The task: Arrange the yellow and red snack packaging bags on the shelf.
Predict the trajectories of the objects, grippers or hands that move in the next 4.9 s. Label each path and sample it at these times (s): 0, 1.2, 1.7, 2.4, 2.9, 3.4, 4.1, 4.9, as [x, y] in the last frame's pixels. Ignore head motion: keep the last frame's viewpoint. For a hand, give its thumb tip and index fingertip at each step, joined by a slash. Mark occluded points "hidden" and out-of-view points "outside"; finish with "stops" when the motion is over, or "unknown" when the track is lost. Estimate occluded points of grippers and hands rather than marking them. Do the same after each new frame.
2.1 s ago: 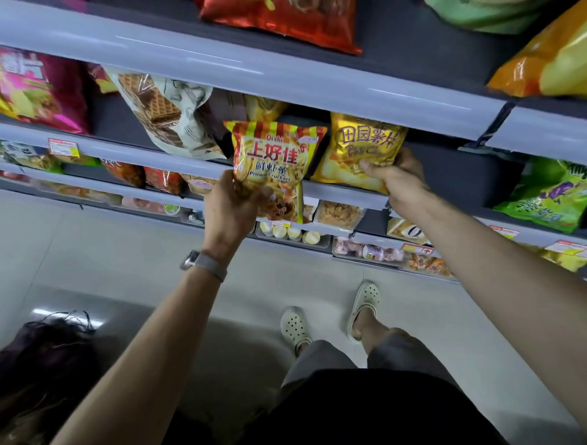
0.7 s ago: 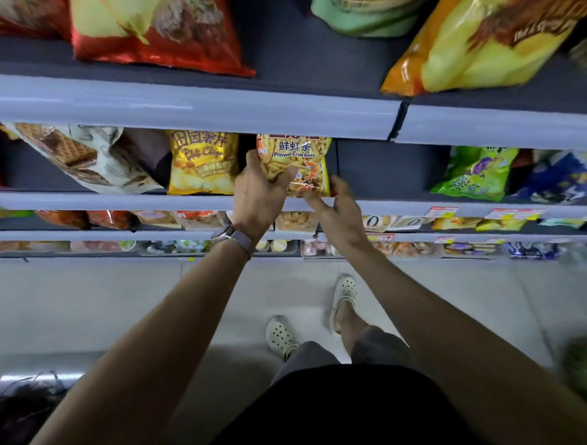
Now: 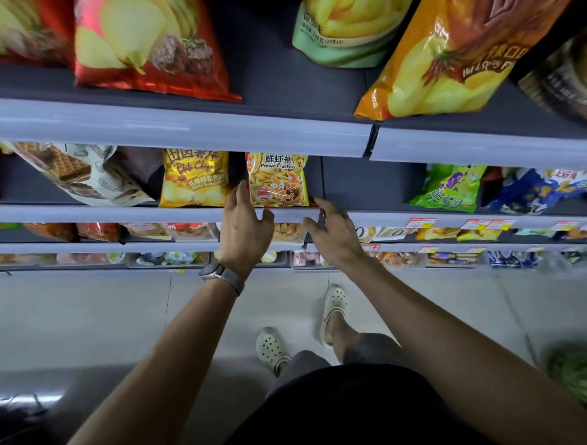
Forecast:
green onion rings bag: [450, 186] [450, 186] [457, 183] [453, 182] [418, 193] [472, 203] [550, 185] [546, 190]
blue and white snack bag: [534, 189] [534, 189] [538, 188] [524, 189] [480, 183] [491, 183] [469, 185] [469, 185]
left hand: [267, 210]/[247, 182] [493, 254]/[478, 237] [470, 195]/[442, 173] [458, 175]/[444, 183] [428, 212]/[422, 220] [473, 225]/[470, 237] [551, 197]/[553, 214] [535, 217]/[526, 204]
right hand: [304, 218]/[316, 201] [545, 259]/[535, 251] [551, 204]/[570, 188] [537, 202]/[549, 190] [502, 189]/[502, 179] [499, 189]/[499, 182] [567, 202]/[561, 190] [564, 211]/[563, 200]

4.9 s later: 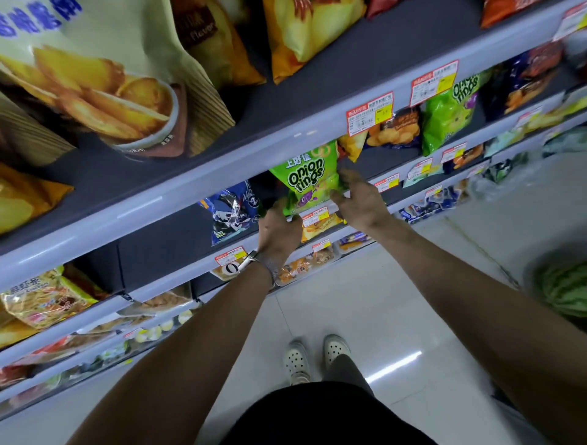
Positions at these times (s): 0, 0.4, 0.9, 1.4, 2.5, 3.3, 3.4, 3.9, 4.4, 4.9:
green onion rings bag: [451, 110] [451, 110] [451, 110] [451, 110] [451, 110] [464, 104] [470, 100] [449, 126] [453, 166] [491, 119]
navy and orange potato chips bag: [525, 81] [525, 81] [525, 81] [525, 81] [525, 81] [531, 74] [529, 74] [515, 80] [453, 106] [456, 107]
left hand: [294, 216]/[293, 202] [305, 257]/[306, 243] [367, 333]/[366, 306] [522, 316]/[497, 284] [474, 170]/[439, 149] [476, 107]/[430, 121] [482, 106]/[438, 113] [476, 143]/[446, 143] [483, 181]/[455, 178] [514, 142]/[481, 135]
right hand: [329, 191]/[339, 174] [344, 247]/[346, 239] [426, 332]/[423, 315] [557, 357]/[543, 332] [575, 147]/[566, 148] [542, 82]/[534, 63] [542, 83]/[531, 66] [523, 93]/[517, 80] [461, 113]/[452, 103] [537, 94]/[526, 109]

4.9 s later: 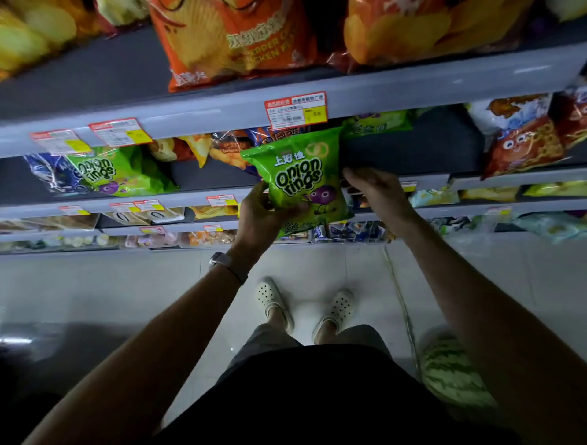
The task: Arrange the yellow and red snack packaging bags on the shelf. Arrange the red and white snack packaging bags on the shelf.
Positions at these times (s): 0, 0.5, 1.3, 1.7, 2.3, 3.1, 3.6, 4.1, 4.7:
green onion rings bag: [300, 178] [381, 136] [379, 145] stops
small red and white crab snack bag: [516, 135] [516, 135] [516, 135] [516, 135] [516, 135] [524, 138] [519, 142] [580, 128] outside
small red and white crab snack bag: [572, 115] [572, 115] [572, 115] [572, 115] [572, 115] outside [582, 126] outside outside
left hand: [301, 213]/[284, 191] [384, 148]/[359, 132] [355, 227]/[349, 203] [365, 260]/[376, 239] [457, 229]/[452, 216] [538, 128]/[527, 139] [534, 136]/[526, 134] outside/[581, 118] outside
right hand: [343, 172]/[343, 182] [403, 138]/[402, 139] [396, 216]/[402, 207] [407, 279]/[417, 272] [519, 228]/[517, 217] outside outside outside outside

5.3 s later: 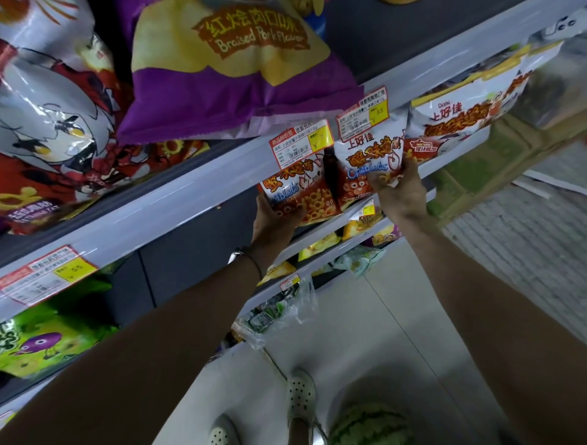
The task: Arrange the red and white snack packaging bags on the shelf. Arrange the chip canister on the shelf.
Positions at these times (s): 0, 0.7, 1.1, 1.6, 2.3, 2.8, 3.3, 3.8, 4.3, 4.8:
small red and white crab snack bag: [299, 191] [300, 192] [308, 205] stops
left hand: [309, 208]/[281, 192] [302, 216]/[281, 193] [295, 248]/[274, 205] [277, 316]/[277, 304] [446, 113]/[441, 61] outside outside outside outside outside
right hand: [370, 173]/[390, 160] [371, 193]/[398, 171] [351, 229]/[366, 216] [313, 301]/[325, 293] [455, 92]/[444, 91] outside outside outside outside outside

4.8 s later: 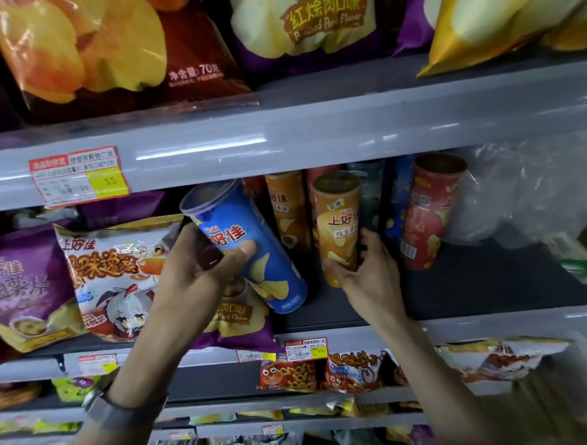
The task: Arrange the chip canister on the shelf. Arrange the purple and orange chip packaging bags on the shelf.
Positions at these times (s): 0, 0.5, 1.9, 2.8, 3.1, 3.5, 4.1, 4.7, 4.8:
orange chip canister: [338, 228] [284, 221] [282, 232] stops
red chip canister: [430, 212] [430, 212] [353, 224] [325, 225] stops
blue chip canister: [246, 246] [234, 269] [263, 275] [310, 262] [385, 246] [424, 220] [426, 213] [395, 226] [395, 226]
left hand: [253, 245]/[237, 230] [229, 278]/[224, 257] [266, 289]/[255, 269] [325, 276]/[303, 244] [403, 262]/[372, 230] [431, 261]/[413, 232] [437, 279]/[420, 241] [179, 311]/[201, 275] [171, 319]/[181, 281]
right hand: [326, 261]/[353, 231] [271, 264]/[304, 232] [340, 269]/[363, 242] [363, 270]/[363, 255] [372, 306]/[396, 264] [410, 261]/[430, 230] [416, 252]/[432, 235] [275, 290]/[276, 286] [248, 286]/[249, 285]

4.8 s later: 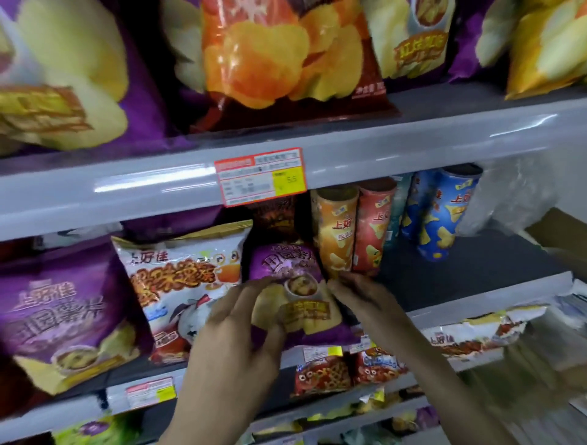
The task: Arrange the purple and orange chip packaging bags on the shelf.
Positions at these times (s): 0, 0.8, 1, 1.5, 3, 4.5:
purple potato chips bag: [295, 294] [297, 318] [315, 333] [535, 338] outside [425, 43]
left hand: [279, 318]/[279, 281] [282, 368]/[280, 306] [300, 407]/[281, 319] [464, 435]/[451, 300] [454, 42]/outside [167, 335]/[176, 305]
right hand: [330, 282]/[324, 282] [331, 306]/[310, 308] [353, 326]/[340, 319] outside outside [243, 328]/[257, 291]

